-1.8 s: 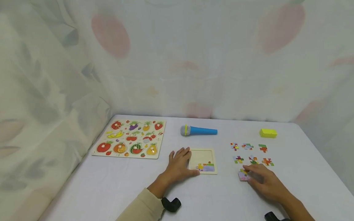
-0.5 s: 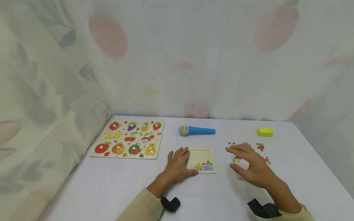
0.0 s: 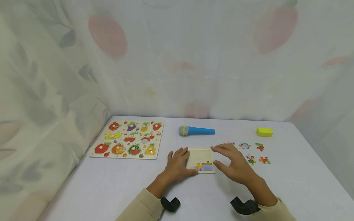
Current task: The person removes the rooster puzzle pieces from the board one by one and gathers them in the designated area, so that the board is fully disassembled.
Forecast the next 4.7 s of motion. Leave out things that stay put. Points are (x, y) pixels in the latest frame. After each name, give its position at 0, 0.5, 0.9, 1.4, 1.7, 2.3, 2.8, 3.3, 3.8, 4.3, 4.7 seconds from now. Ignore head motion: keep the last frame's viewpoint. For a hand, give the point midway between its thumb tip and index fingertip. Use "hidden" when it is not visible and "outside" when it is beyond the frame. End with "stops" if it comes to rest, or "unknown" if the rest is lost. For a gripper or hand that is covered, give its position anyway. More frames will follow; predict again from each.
yellow and purple puzzle piece: (200, 167) (200, 167) (200, 167) (200, 166) (200, 166) (200, 166) (200, 166) (202, 164) (211, 161) (223, 161) (232, 163)
right hand: (209, 157) (199, 158) (197, 161) (197, 167) (199, 167) (199, 166) (197, 168) (200, 164) (208, 162) (222, 162) (231, 164)

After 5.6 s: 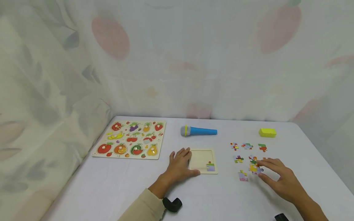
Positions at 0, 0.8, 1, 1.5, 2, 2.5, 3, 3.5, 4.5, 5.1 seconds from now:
yellow and purple puzzle piece: (256, 169) (257, 174) (257, 175) stops
right hand: (255, 171) (257, 176) (256, 176) (258, 175) (259, 166) (247, 160) (228, 157) (214, 157) (205, 163) (205, 167)

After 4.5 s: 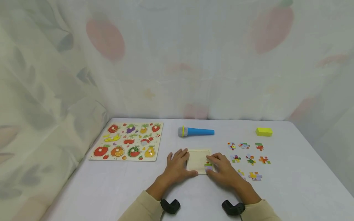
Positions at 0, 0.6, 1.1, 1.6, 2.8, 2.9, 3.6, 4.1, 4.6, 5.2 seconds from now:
green and purple corner puzzle piece: (208, 166) (209, 167) (208, 167) (209, 165) (238, 162) (242, 162) (259, 165) (266, 168) (270, 173) hidden
right hand: (203, 164) (203, 167) (204, 166) (206, 163) (238, 163) (242, 164) (259, 166) (265, 169) (269, 172) unknown

